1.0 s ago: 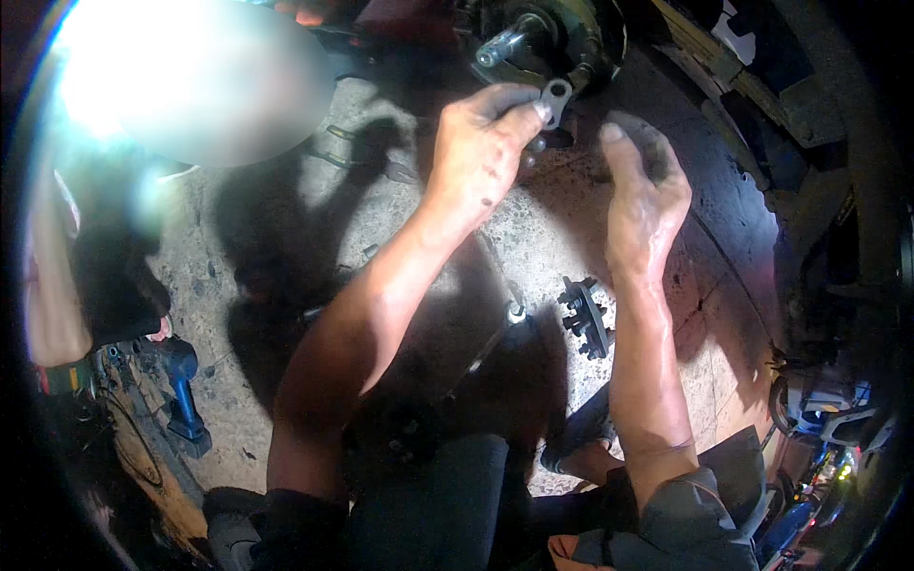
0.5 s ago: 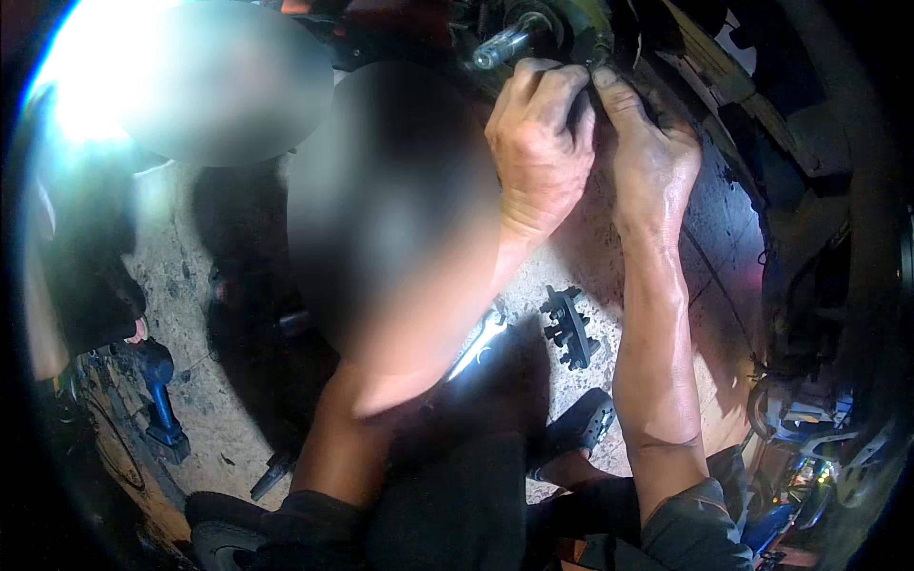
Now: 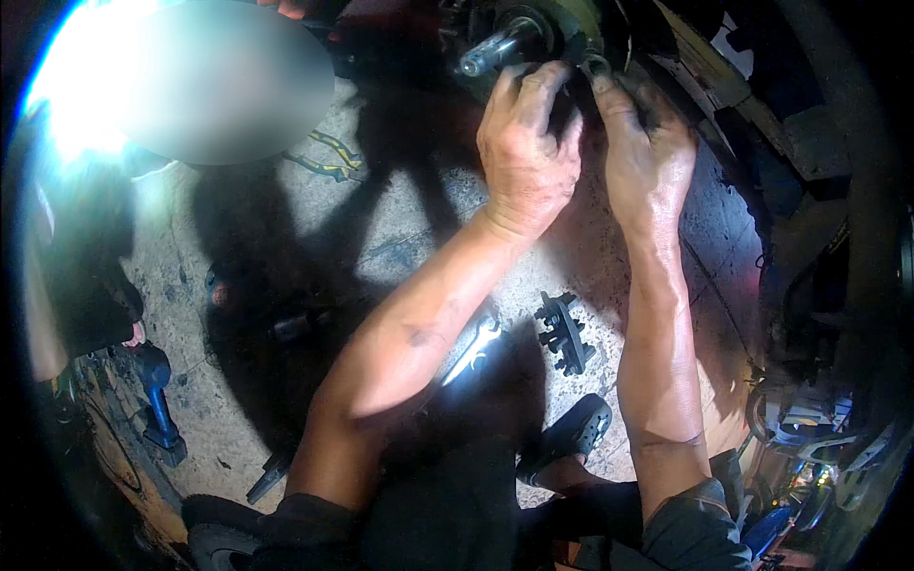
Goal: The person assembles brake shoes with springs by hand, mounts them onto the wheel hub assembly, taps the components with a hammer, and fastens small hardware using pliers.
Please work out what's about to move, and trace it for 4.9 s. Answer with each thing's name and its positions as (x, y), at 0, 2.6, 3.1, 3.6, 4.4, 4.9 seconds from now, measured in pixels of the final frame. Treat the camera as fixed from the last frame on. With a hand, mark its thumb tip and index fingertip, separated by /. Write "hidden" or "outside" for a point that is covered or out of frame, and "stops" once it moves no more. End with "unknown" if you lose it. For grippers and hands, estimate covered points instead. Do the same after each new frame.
ball-peen hammer: hidden hidden hidden (517, 172) (519, 116) (490, 210)
left hand: (570, 111)/(565, 68) (324, 448)/(301, 438) (403, 337)/(389, 308) (541, 194)/(508, 165) (548, 154)/(515, 123) (499, 251)/(475, 215)
right hand: (610, 79)/(608, 77) (628, 69)/(642, 20) (609, 73)/(642, 14) (600, 72)/(636, 9) (627, 78)/(655, 40) (611, 113)/(640, 79)

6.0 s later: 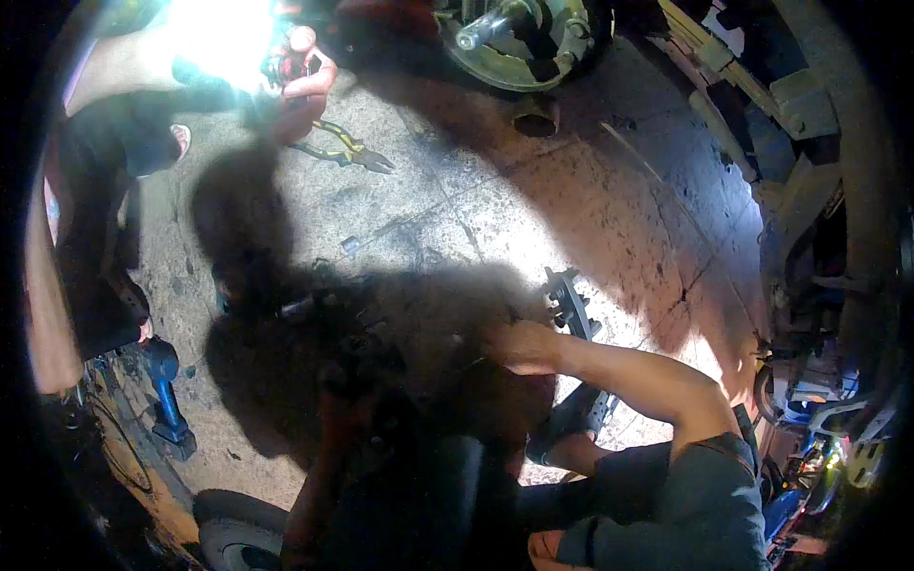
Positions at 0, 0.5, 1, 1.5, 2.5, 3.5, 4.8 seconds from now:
ball-peen hammer: (357, 368) (427, 299) (496, 230) (468, 224) (390, 293) (327, 404) (327, 404)
long ring wrench: (478, 350) (584, 134) (616, 68) (607, 74) (542, 238) hidden hidden
left hand: (375, 390)/(357, 364) (444, 302)/(417, 259) (528, 271)/(495, 206) (473, 214)/(485, 186) (384, 297)/(360, 271) (319, 277)/(311, 260) (401, 260)/(404, 248)
right hand: (498, 347)/(480, 336) (679, 185)/(663, 142) (692, 120)/(694, 89) (687, 128)/(680, 92) (589, 265)/(594, 260) (458, 410)/(454, 401) (462, 354)/(462, 337)

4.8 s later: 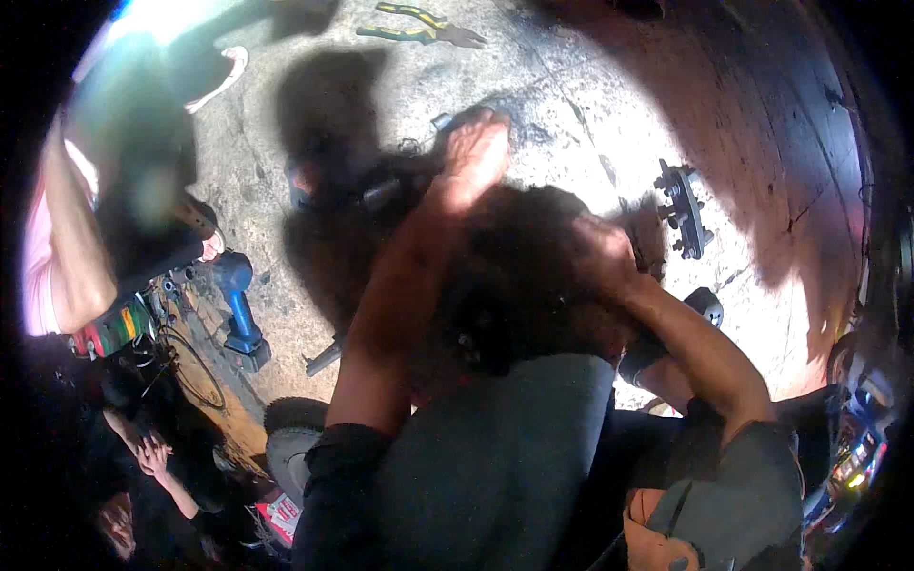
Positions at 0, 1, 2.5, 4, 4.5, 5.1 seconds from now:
green-handled long-nose pliers: hidden hidden (461, 213) (498, 245) (473, 235) (458, 231)
orange-handled pliers: (420, 178) (420, 178) (420, 178) (420, 178) (420, 178) (488, 174)
small metal clip: hidden (591, 77) hidden (552, 131) hidden hidden
left hand: (498, 140)/(500, 128) (489, 134)/(492, 116) (449, 218)/(441, 201) (499, 245)/(528, 248) (471, 226)/(452, 183) (507, 199)/(497, 154)
right hand: (565, 245)/(567, 225) (604, 78)/(589, 75) (586, 149)/(580, 148) (562, 123)/(558, 125) (560, 141)/(557, 140) (560, 112)/(552, 108)

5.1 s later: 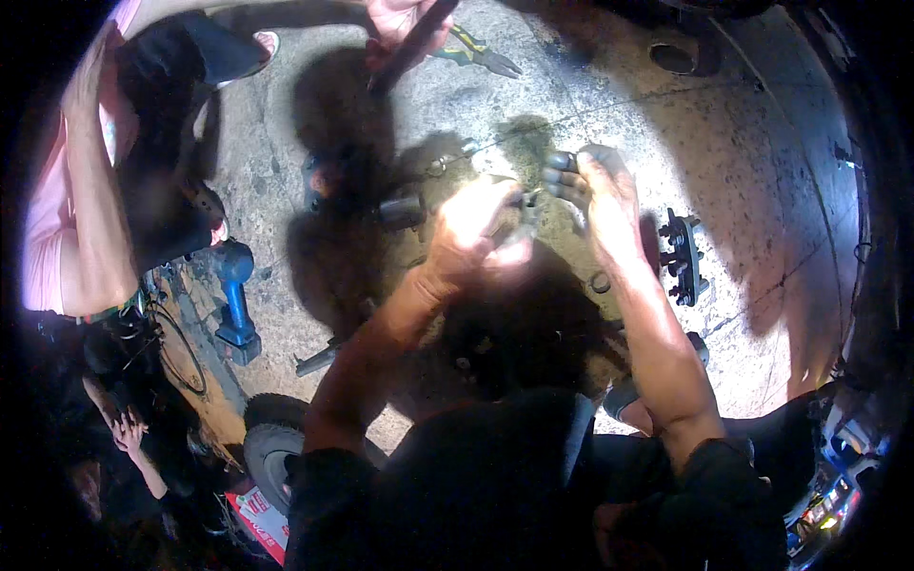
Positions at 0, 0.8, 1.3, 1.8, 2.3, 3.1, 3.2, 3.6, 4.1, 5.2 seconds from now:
green-handled long-nose pliers: (477, 261) (455, 256) stops
orange-handled pliers: (514, 211) (566, 245) (548, 227) stops
left hand: (523, 234)/(520, 190) (563, 316)/(545, 237) (537, 316)/(551, 240) (535, 316)/(555, 234) (537, 312)/(556, 233) (541, 305)/(559, 236) (540, 308)/(561, 238) (532, 304)/(561, 236) (522, 296)/(554, 227) (498, 276)/(553, 240)
right hand: (584, 156)/(576, 150) (591, 137)/(588, 133) (592, 145)/(590, 143) stops

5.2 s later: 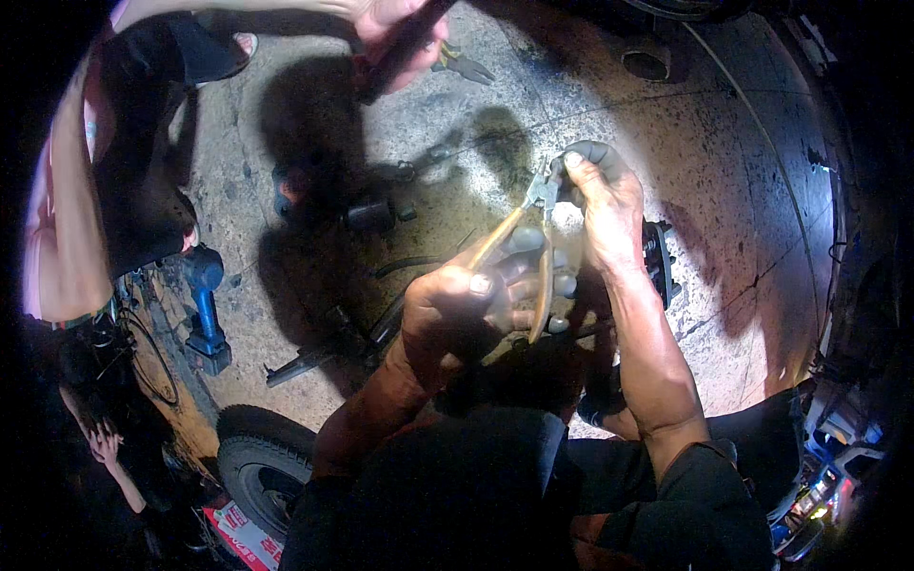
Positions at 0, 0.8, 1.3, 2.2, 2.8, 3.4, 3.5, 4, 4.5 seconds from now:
orange-handled pliers: (528, 228) (524, 227) (523, 223) (523, 217) (540, 206) (527, 225) (516, 217) (548, 163) (543, 167)
small metal clip: (560, 160) (556, 162) (558, 159) (560, 155) (579, 136) (566, 175) (563, 182) (553, 211) (552, 216)
left hand: (473, 281)/(530, 245) (507, 300)/(526, 238) (503, 289)/(532, 244) (511, 276)/(531, 237) (515, 287)/(541, 216) (500, 302)/(537, 240) (499, 298)/(529, 237) (544, 226)/(545, 184) (544, 216)/(545, 205)
right hand: (572, 157)/(569, 153) (569, 163)/(568, 157) (569, 161)/(565, 155) (571, 158)/(571, 150) (592, 139)/(591, 138) (602, 149)/(588, 135) (597, 155)/(581, 141) (563, 208)/(561, 197) (565, 219)/(557, 209)

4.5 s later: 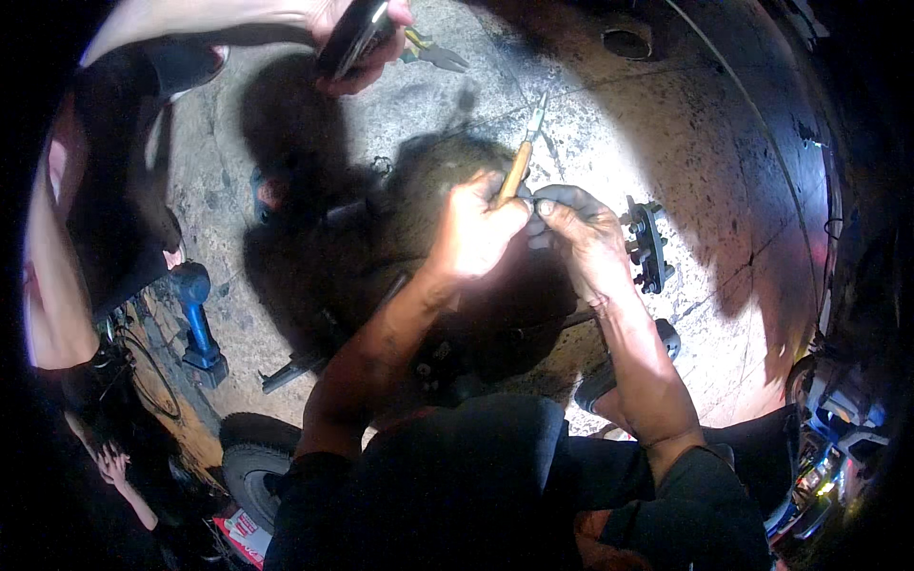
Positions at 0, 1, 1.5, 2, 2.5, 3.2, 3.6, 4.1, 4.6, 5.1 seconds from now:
orange-handled pliers: (523, 154) (527, 221) (531, 218) (528, 224) (524, 225) (527, 207) (576, 94) (575, 158) (582, 153) (582, 143)
small metal clip: (534, 204) (569, 155) (571, 154) (567, 158) (561, 158) (594, 79) (614, 23) (636, 72) (629, 72) (628, 64)
left hand: (525, 204)/(527, 193) (498, 307)/(524, 240) (499, 307)/(530, 247) (499, 302)/(533, 253) (495, 304)/(529, 256) (493, 289)/(525, 233) (553, 226)/(584, 146) (531, 272)/(561, 183) (533, 271)/(567, 177) (539, 267)/(570, 171)
right hand: (548, 206)/(540, 196) (581, 156)/(578, 147) (582, 159)/(579, 149) (579, 162)/(578, 151) (573, 162)/(573, 151) (574, 153)/(575, 139) (634, 42)/(629, 28) (649, 73)/(648, 67) (645, 75)/(639, 61) (642, 70)/(644, 55)

